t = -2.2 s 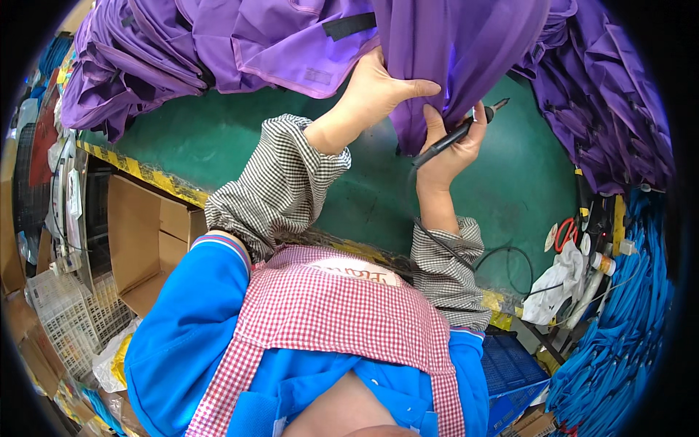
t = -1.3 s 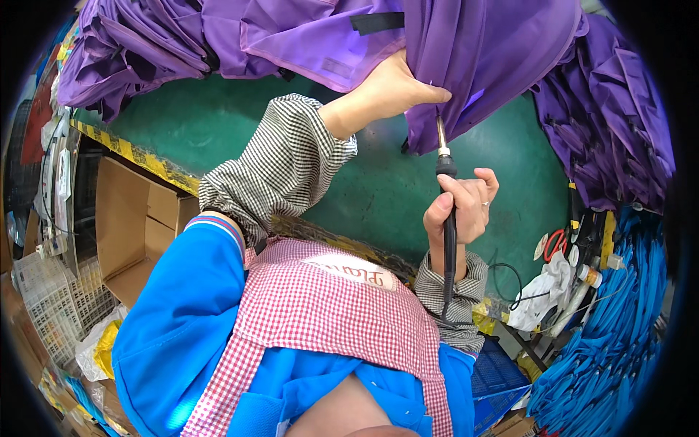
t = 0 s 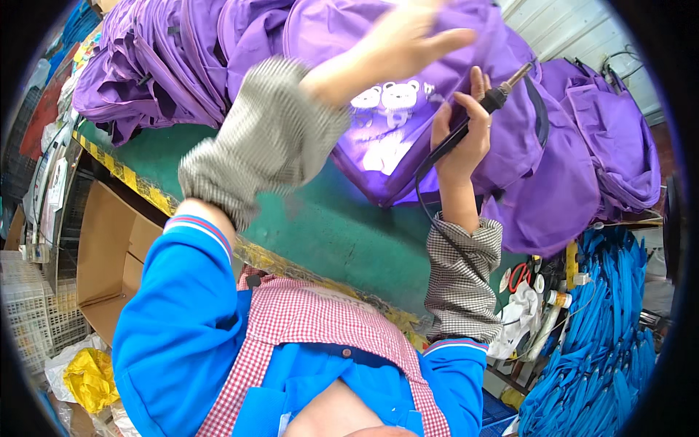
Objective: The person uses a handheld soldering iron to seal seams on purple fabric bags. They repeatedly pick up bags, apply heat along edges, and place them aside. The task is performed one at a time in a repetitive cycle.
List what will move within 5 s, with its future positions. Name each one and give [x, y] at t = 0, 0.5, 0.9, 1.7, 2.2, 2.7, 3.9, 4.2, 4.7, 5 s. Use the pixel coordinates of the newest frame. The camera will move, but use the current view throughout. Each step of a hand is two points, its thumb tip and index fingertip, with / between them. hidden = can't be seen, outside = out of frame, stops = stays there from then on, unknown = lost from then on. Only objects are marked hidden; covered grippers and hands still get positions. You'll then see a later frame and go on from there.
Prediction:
black soldering iron: [481, 109] [453, 87] [433, 213] [465, 156] [401, 218] [474, 240] [469, 196] [468, 179] [506, 53] [524, 134]
purple bag with bear print: [437, 109] [435, 115] [438, 119] [434, 124] [454, 124] [448, 127] [438, 26] [438, 26] [438, 26] hidden
purple bag with bear print: hidden [269, 105] [269, 105] [269, 105] [269, 105] [269, 105] [282, 43] [359, 21] [406, 50] [436, 37]
left hand: [438, 22]/[431, 4] [397, 160]/[393, 138] [401, 153]/[398, 140] [374, 140]/[359, 117] [406, 138]/[392, 121] [382, 128]/[372, 108] [235, 54]/[222, 60] outside outside outside
right hand: [441, 97]/[453, 88] [425, 78]/[432, 67] [410, 227]/[427, 199] [439, 145]/[453, 138] [399, 226]/[398, 213] [457, 209]/[462, 204] [457, 189]/[460, 186] [455, 174]/[461, 172] [445, 26]/[495, 34] [487, 99]/[518, 113]

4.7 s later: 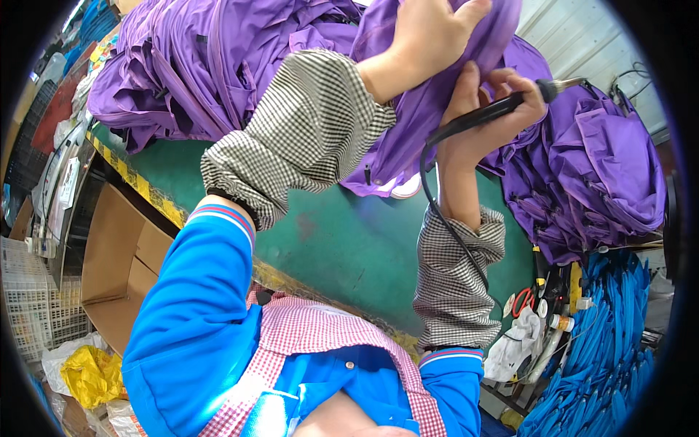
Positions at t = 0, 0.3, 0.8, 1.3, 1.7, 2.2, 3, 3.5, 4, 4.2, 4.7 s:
black soldering iron: [522, 98] [534, 176] [492, 191] [495, 169] [484, 241] [419, 247] [443, 224] [468, 260] [423, 250] [494, 247] [640, 242]
purple bag with bear print: [431, 98] [460, 91] [414, 126] [434, 151] [430, 160] [425, 170] [438, 178] [446, 182] [445, 178] [452, 172] [401, 182]
left hand: [486, 3]/outside [402, 20]/outside [374, 189]/[378, 180] [420, 196]/[421, 182] [413, 195]/[411, 177] [416, 193]/[413, 175] [421, 198]/[421, 173] [424, 194]/[420, 179] [424, 194]/[419, 181] [422, 208]/[425, 185] outside
right hand: [467, 68]/[513, 80] [501, 141]/[529, 155] [468, 161]/[485, 174] [459, 155]/[480, 157] [462, 235]/[475, 223] [418, 249]/[416, 245] [424, 204]/[452, 202] [448, 285]/[465, 260] [427, 259]/[428, 247] [453, 237]/[467, 220] [634, 223]/[633, 223]

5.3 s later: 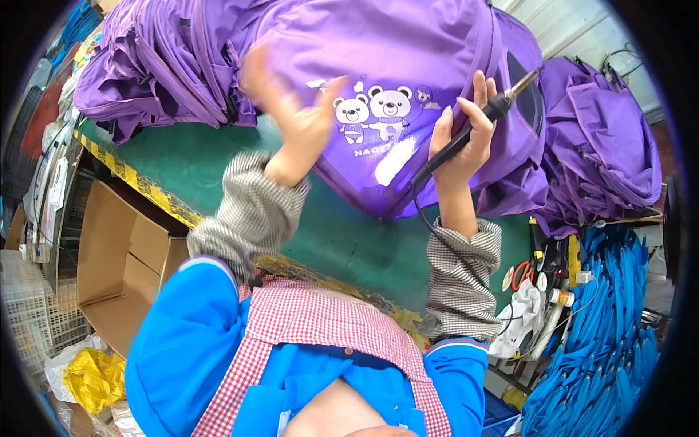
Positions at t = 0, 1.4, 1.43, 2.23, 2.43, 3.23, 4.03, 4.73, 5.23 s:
black soldering iron: [483, 118] [406, 230] [406, 228] [486, 174] [440, 220] [494, 187] [515, 233] [481, 172] [508, 146]
purple bag with bear print: [399, 98] [441, 139] [442, 139] [430, 119] [447, 119] [465, 116] [467, 22] [467, 22] hidden
purple bag with bear print: hidden [275, 96] [275, 96] [275, 96] [275, 96] [275, 96] [275, 96] [341, 20] [414, 88]
left hand: [361, 84]/[310, 40] [403, 167]/[400, 158] [403, 168]/[401, 159] [375, 149]/[372, 133] [398, 145]/[395, 129] [402, 157]/[395, 134] [355, 29]/outside [383, 35]/[374, 14] [390, 126]/[383, 113]
right hand: [452, 109]/[463, 101] [399, 227]/[398, 224] [398, 225]/[397, 223] [458, 158]/[482, 152] [431, 235]/[436, 214] [476, 175]/[491, 172] [504, 221]/[506, 217] [464, 166]/[470, 161] [457, 111]/[488, 125]

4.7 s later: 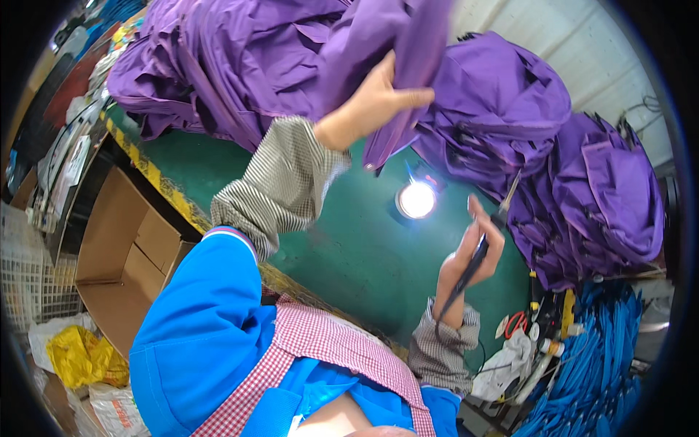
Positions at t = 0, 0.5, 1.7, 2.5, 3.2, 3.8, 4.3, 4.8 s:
black soldering iron: [490, 234] [519, 212] [433, 269] [446, 243] [432, 274] [533, 242] [565, 258] [500, 166]
purple bag with bear print: [388, 71] [442, 145] [417, 178] [437, 183] [442, 187] [472, 159] [483, 150] [431, 159]
left hand: [424, 93]/[417, 68] [415, 179]/[411, 165] [432, 216]/[429, 191] [437, 211]/[435, 187] [439, 212]/[438, 197] [362, 52]/[362, 43] [532, 44]/[517, 25] [392, 194]/[387, 173]
right hand: [477, 227]/[483, 223] [479, 174]/[504, 192] [429, 265]/[430, 261] [433, 217]/[458, 219] [430, 275]/[428, 268] [504, 204]/[507, 213] [568, 225]/[581, 219] [473, 151]/[490, 145]

